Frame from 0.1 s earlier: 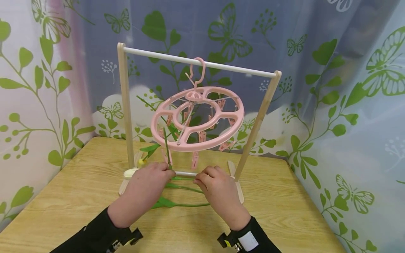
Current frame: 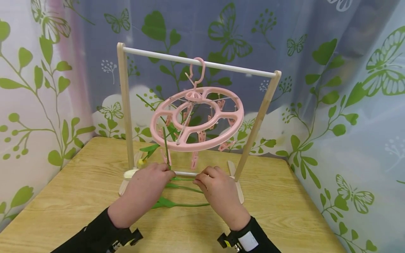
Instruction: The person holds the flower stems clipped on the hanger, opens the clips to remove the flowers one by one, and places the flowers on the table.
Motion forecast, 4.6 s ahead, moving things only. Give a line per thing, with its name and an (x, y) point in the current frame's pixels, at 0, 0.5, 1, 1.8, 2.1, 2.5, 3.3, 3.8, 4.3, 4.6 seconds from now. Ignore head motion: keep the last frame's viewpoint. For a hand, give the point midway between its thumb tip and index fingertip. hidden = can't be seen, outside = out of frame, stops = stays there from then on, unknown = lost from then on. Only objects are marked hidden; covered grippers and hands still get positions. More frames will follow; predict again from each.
white tulip with green stem: (175, 178) (175, 181) (175, 182) (175, 186) (175, 187) (174, 189) (174, 192) (174, 194) stops
left hand: (173, 177) (173, 178) (173, 179) (171, 184) (171, 185) (171, 187) (171, 190) (171, 193) stops
right hand: (196, 179) (196, 180) (195, 182) (194, 185) (193, 188) (193, 189) (192, 191) (192, 193) stops

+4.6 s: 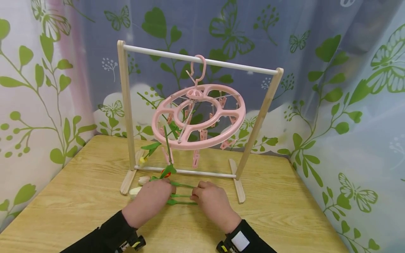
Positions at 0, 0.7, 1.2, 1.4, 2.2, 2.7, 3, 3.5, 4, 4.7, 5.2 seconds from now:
white tulip with green stem: (175, 195) (175, 199) (175, 200) (175, 200) (176, 202) (175, 203) (176, 203) (179, 202) (173, 204) stops
left hand: (171, 192) (170, 193) (173, 192) (173, 193) (173, 195) (173, 197) (174, 199) (179, 200) (191, 169) (194, 154) (196, 148)
right hand: (193, 194) (192, 198) (192, 199) (192, 199) (192, 203) (193, 203) (193, 203) (193, 198) (203, 169) (217, 140) (207, 142)

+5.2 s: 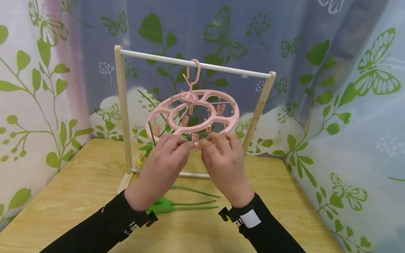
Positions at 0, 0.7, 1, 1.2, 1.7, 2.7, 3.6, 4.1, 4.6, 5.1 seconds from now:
left hand: (191, 149) (184, 147) (186, 146) (188, 144) (181, 142) (179, 141) (181, 141) (185, 142) (180, 141) (182, 142)

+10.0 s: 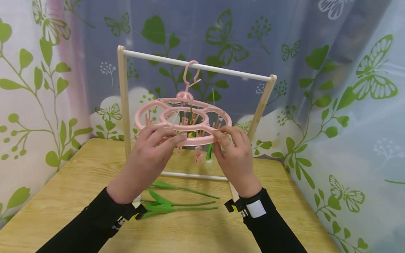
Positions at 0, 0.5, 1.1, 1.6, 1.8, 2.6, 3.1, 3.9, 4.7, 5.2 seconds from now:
white tulip with green stem: (211, 146) (218, 117) (212, 153) (212, 159) (213, 158) (213, 165) (210, 166) (212, 167) (209, 167) (207, 172)
right hand: (214, 135) (212, 136) (215, 137) (213, 138) (214, 139) (209, 140) stops

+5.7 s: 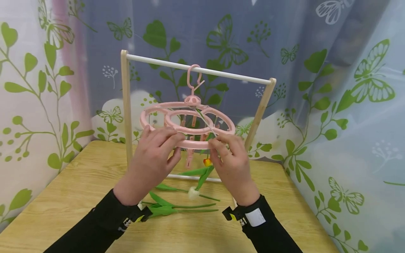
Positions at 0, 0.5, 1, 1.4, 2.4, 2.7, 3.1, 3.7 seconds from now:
white tulip with green stem: (207, 171) (201, 172) (200, 174) (192, 175) (182, 176) (182, 171) (184, 168) (181, 173)
left hand: (183, 142) (186, 145) (190, 145) (185, 147) (183, 148) (182, 158) (186, 169) (184, 174)
right hand: (211, 144) (211, 143) (207, 146) (212, 145) (210, 148) (211, 147) (213, 146) (215, 159)

